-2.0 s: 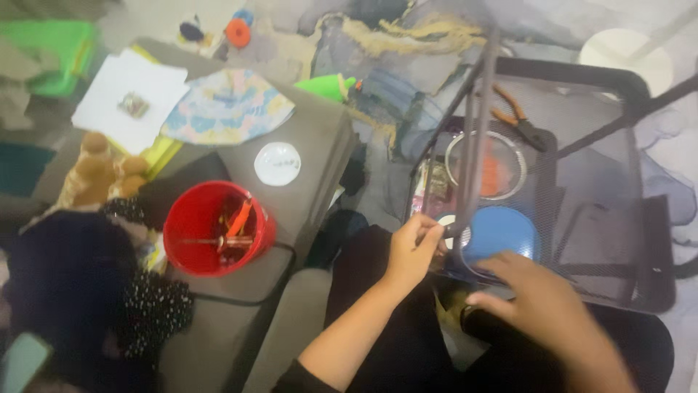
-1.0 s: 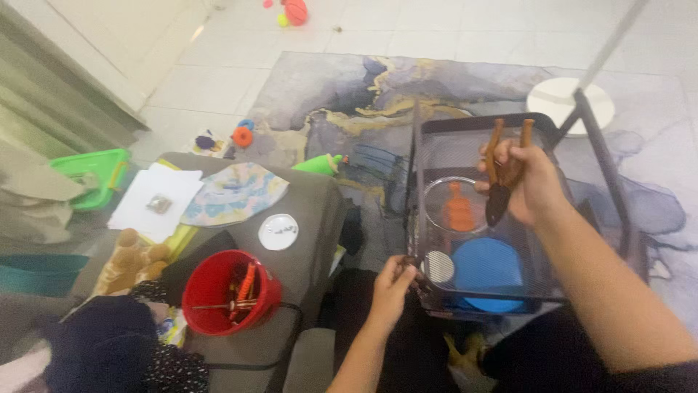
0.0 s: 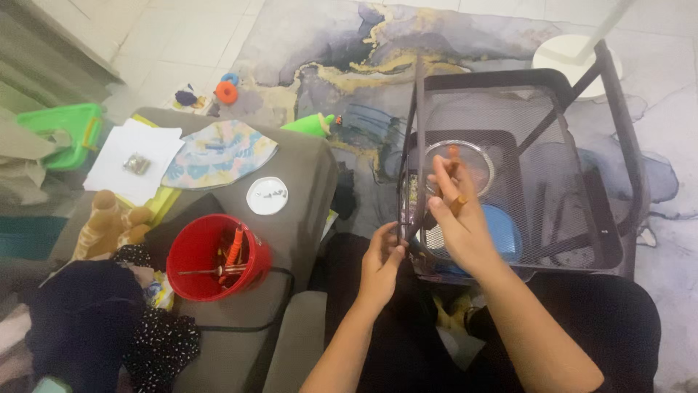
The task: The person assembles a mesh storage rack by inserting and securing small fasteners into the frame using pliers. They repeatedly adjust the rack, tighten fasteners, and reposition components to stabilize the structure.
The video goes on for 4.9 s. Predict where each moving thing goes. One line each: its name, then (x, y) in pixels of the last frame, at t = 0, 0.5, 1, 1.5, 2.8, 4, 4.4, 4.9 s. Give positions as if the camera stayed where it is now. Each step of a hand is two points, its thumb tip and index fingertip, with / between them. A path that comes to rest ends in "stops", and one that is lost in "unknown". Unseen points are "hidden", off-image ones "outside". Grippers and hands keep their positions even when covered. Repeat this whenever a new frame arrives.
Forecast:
orange-handled pliers: (442, 210) (423, 213) (421, 213) (419, 216) (424, 209) (429, 212) stops
black hex key: hidden hidden (401, 237) (398, 238) (397, 237) (396, 239) (403, 252) (401, 220)
left hand: (403, 247)/(398, 225) (400, 246)/(399, 226) (402, 250)/(401, 227) (401, 255)/(400, 227) (398, 247)/(398, 221) (397, 249)/(401, 234) (408, 271)/(411, 269) (406, 228)/(397, 219)
right hand: (434, 202)/(434, 162) (429, 208)/(437, 156) (426, 201)/(435, 166) (435, 202)/(442, 178) (442, 200)/(451, 185) (431, 203)/(438, 192) stops

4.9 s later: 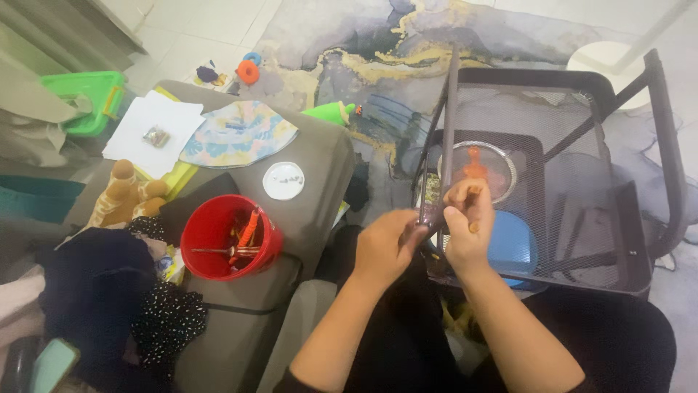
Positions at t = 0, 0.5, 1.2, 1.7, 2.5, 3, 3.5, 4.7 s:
black hex key: (419, 221) (414, 210) (416, 258) (422, 226) (414, 243) (424, 245) (423, 203) (428, 220)
left hand: (423, 229)/(414, 219) (416, 190)/(417, 185) (414, 270)/(413, 264) (425, 225)/(420, 219) (408, 245)/(411, 249) (421, 248)/(414, 239) (418, 191)/(420, 185) (427, 210)/(428, 202)

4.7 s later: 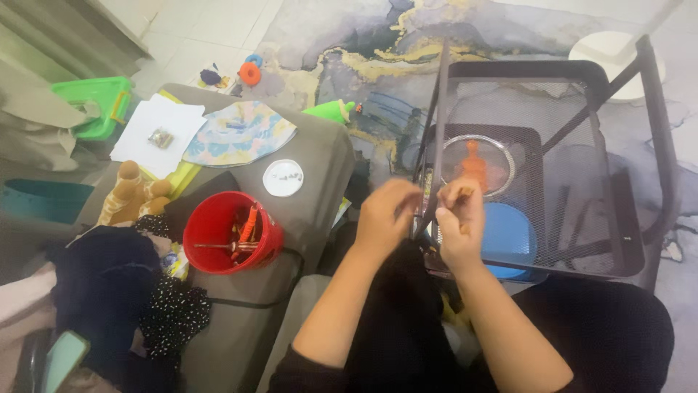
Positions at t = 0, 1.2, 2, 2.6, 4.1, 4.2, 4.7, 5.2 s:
orange-handled pliers: (443, 216) (442, 216) (441, 218) (438, 220) (459, 216) stops
black hex key: (418, 210) (414, 235) (403, 224) (411, 247) (409, 244) (411, 245) (421, 195) (402, 218)
left hand: (416, 200)/(417, 191) (414, 239)/(406, 225) (398, 226)/(402, 220) (410, 253)/(404, 246) (409, 251)/(403, 253) (411, 255)/(405, 253) (419, 182)/(419, 175) (400, 216)/(401, 206)
right hand: (441, 211)/(451, 199) (441, 210)/(450, 198) (438, 213)/(449, 201) (437, 212)/(446, 200) (462, 209)/(480, 197) (465, 207)/(483, 195) (459, 207)/(477, 195) (460, 208)/(476, 197)

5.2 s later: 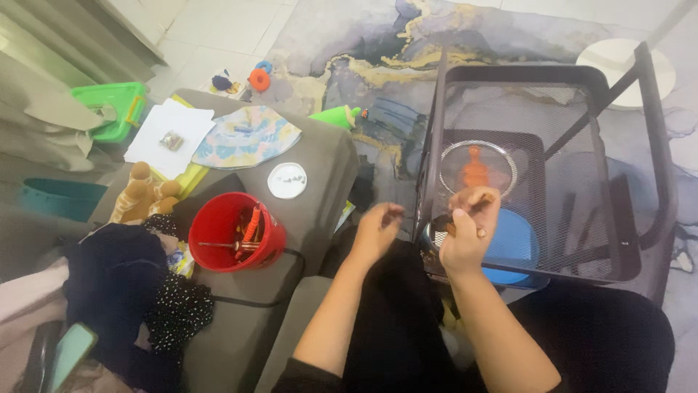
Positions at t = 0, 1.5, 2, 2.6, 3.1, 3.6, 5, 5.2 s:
orange-handled pliers: (456, 221) (465, 222) (506, 233) (505, 232) (501, 231) stops
black hex key: (401, 222) (411, 224) (413, 228) (402, 239) (409, 215) (406, 209) (405, 219) (396, 212)
left hand: (399, 219)/(401, 210) (414, 224)/(416, 222) (415, 222)/(415, 222) (399, 239)/(410, 224) (414, 215)/(410, 202) (403, 202)/(408, 199) (404, 222)/(407, 213) (405, 209)/(401, 193)
right hand: (455, 212)/(471, 201) (470, 212)/(488, 199) (525, 215)/(538, 208) (520, 217)/(536, 208) stops

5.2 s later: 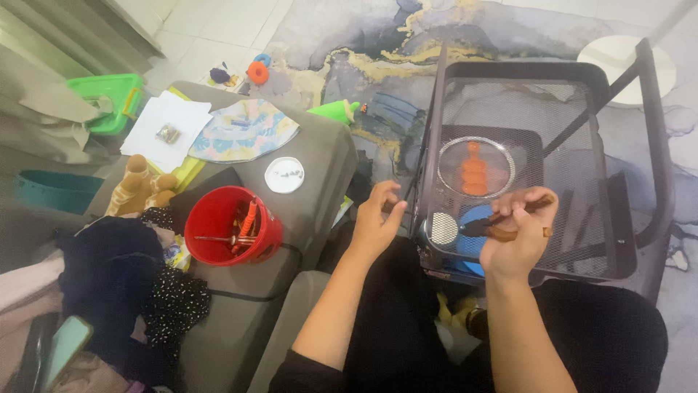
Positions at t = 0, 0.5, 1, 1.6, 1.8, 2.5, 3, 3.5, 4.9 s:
orange-handled pliers: (497, 226) (488, 228) (489, 236) (494, 240) (497, 242) (500, 249) (507, 259) (508, 265) (364, 248)
small silver screw: hidden hidden hidden (410, 211) (408, 213) (408, 246) hidden hidden hidden
left hand: (404, 205)/(399, 188) (397, 223)/(402, 218) (409, 222)/(403, 219) (407, 216)/(406, 206) (405, 219)/(406, 212) (402, 241)/(406, 239) (458, 260)/(438, 260) (453, 258)/(443, 255) (309, 228)/(314, 237)
right hand: (516, 210)/(532, 200) (507, 216)/(520, 208) (517, 222)/(528, 210) (527, 230)/(538, 218) (529, 232)/(541, 220) (547, 245)/(551, 234) (547, 259)/(550, 245) (540, 281)/(541, 251) (381, 222)/(373, 226)

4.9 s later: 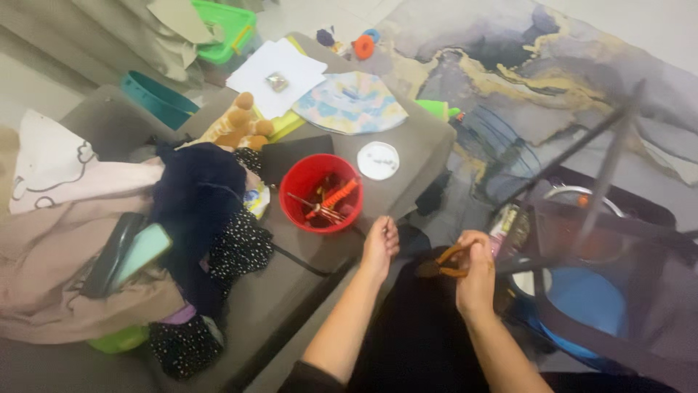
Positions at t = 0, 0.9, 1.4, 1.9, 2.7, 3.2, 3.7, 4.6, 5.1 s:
orange-handled pliers: (448, 262) hidden hidden hidden hidden hidden hidden hidden outside
black hex key: hidden hidden hidden hidden (381, 210) (404, 232) (461, 266) (671, 360) outside
small silver screw: hidden (385, 196) (396, 192) (396, 181) hidden hidden hidden hidden hidden
left hand: (386, 218)/(388, 229) (383, 191)/(389, 191) (392, 195)/(393, 192) (396, 231)/(391, 233) (389, 215)/(378, 209) (415, 232)/(397, 221) (460, 245)/(461, 209) outside outside
right hand: (477, 244)/(466, 244) (419, 202)/(420, 204) (399, 193)/(401, 191) (399, 181)/(400, 178) (387, 211)/(389, 206) (414, 233)/(415, 227) (491, 278)/(488, 273) outside/(695, 369) outside

